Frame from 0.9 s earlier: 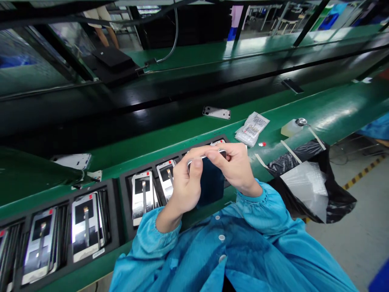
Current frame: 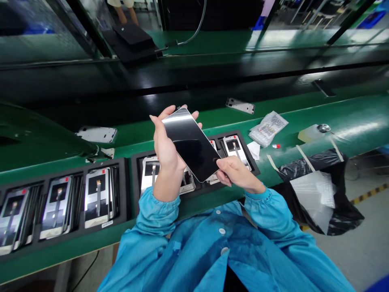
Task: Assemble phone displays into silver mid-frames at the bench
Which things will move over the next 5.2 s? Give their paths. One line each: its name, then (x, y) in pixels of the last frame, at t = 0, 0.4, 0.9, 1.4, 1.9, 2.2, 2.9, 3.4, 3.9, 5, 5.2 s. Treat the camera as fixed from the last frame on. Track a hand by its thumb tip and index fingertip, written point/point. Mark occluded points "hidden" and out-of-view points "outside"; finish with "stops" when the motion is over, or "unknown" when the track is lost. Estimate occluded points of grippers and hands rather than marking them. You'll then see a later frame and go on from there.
assembled phone with black screen: (191, 144) (189, 143) (214, 138) (228, 101) (256, 94) stops
silver phone mid-frame: (240, 105) (240, 105) (240, 105) (240, 105) (240, 105) (240, 105) (266, 62) (225, 167) hidden (218, 162) (212, 161)
phone display panel with flex cable: (236, 152) (236, 152) (236, 152) (236, 152) (236, 152) (233, 144) (235, 146) (244, 137) (263, 133) (233, 116) (230, 112)
left hand: (149, 110)/(174, 109) (136, 112)/(170, 111) (129, 111)/(167, 103) (205, 69)/(214, 80) unknown
right hand: (214, 160)/(224, 183) (203, 169)/(213, 190) (197, 189)/(198, 190) (228, 155)/(234, 145) (223, 157)/(227, 147) (225, 156)/(230, 147) (234, 149)/(235, 156) (254, 141)/(239, 151) (262, 135)/(249, 124) (272, 138)/(275, 145) (273, 140)/(276, 146)

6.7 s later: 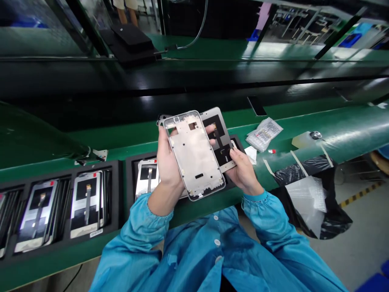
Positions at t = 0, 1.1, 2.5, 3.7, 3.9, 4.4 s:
silver phone mid-frame: (194, 156) (180, 153) (198, 155) (205, 164) (204, 163) (202, 158)
phone display panel with flex cable: (218, 138) (216, 150) (224, 140) (218, 148) (213, 149) (206, 151)
left hand: (163, 126)/(197, 117) (140, 118)/(186, 112) (193, 153)/(191, 120) (208, 164)/(201, 130) (210, 161)/(202, 129) (209, 168)/(203, 132)
right hand: (227, 150)/(218, 152) (229, 156)/(207, 149) (217, 184)/(213, 143) (216, 190)/(211, 148) (213, 193)/(212, 150) (205, 195)/(205, 150)

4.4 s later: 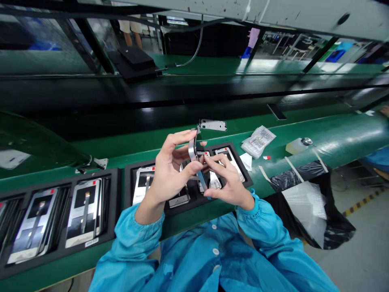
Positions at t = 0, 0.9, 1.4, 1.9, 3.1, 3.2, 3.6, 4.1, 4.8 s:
silver phone mid-frame: (197, 162) (196, 156) (208, 180) (211, 181) (177, 159) (177, 159) (176, 158) (172, 160) (170, 155)
phone display panel with flex cable: (200, 156) (198, 154) (209, 180) (212, 182) (177, 159) (177, 159) (176, 158) (172, 160) (170, 155)
left hand: (202, 171)/(195, 138) (189, 146)/(185, 120) (193, 144)/(218, 156) (202, 156)/(227, 158) (130, 126)/(164, 124) (128, 128)/(165, 124) (125, 135)/(161, 123) (114, 131)/(148, 127) (118, 130)/(151, 120)
right hand: (200, 199)/(201, 156) (193, 180)/(197, 153) (228, 150)/(201, 152) (229, 154)/(224, 177) (201, 177)/(214, 198) (199, 178)/(212, 199) (188, 189)/(197, 205) (200, 178)/(202, 199) (222, 172)/(215, 184)

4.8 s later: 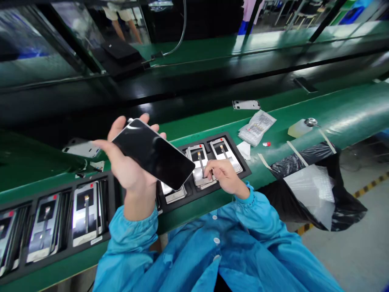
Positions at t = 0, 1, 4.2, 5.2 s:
silver phone mid-frame: (154, 154) (211, 106) hidden hidden
phone display panel with flex cable: (154, 154) (215, 104) (257, 95) (257, 95)
silver phone mid-frame: (246, 105) (246, 105) (185, 142) (177, 139)
phone display panel with flex cable: (226, 154) (226, 154) (152, 102) (185, 96)
left hand: (90, 135)/(125, 120) (210, 83)/(207, 87) (177, 148)/(179, 117) (181, 144)/(172, 107)
right hand: (211, 167)/(207, 178) (205, 165)/(212, 146) (192, 115)/(183, 102) (266, 133)/(273, 144)

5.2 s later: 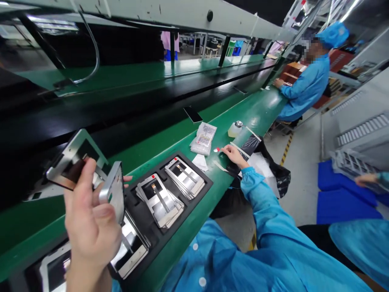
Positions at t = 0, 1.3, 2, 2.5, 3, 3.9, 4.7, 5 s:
silver phone mid-frame: (114, 191) (117, 215) (59, 269) outside outside outside outside outside
phone display panel with flex cable: (78, 161) (77, 166) (108, 162) (126, 145) (117, 156) (115, 156) (100, 173) (95, 195)
left hand: (114, 204)/(92, 157) (79, 212)/(91, 163) outside/(43, 175) unknown
right hand: (215, 144)/(223, 151) (221, 135)/(224, 143) (119, 178)/(134, 183) (145, 152)/(116, 164) (127, 181)/(110, 177) (127, 199)/(112, 169) (131, 225)/(96, 190) (138, 237)/(87, 207)

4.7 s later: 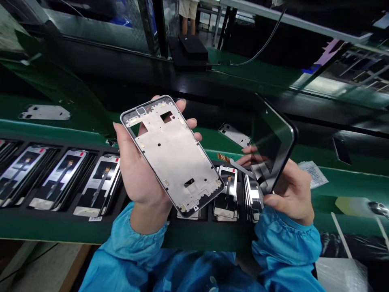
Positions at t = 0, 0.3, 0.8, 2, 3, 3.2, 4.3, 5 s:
silver phone mid-frame: (172, 154) (173, 152) (165, 148) (213, 162) (208, 167) (207, 166) (228, 184) (239, 187)
phone display panel with flex cable: (271, 146) (251, 158) (225, 166) (223, 148) (215, 150) (214, 149) (229, 185) (240, 188)
left hand: (114, 116)/(162, 101) (114, 115)/(164, 103) (106, 122)/(152, 99) (193, 156)/(191, 118) (217, 180)/(213, 133) (218, 180)/(214, 131) (217, 136)/(242, 148) (240, 158)/(255, 159)
right hand: (258, 204)/(254, 154) (252, 217)/(246, 163) (233, 205)/(230, 162) (223, 202)/(227, 144) (211, 206)/(216, 153) (211, 203)/(214, 154) (261, 146)/(224, 162) (253, 156)/(227, 169)

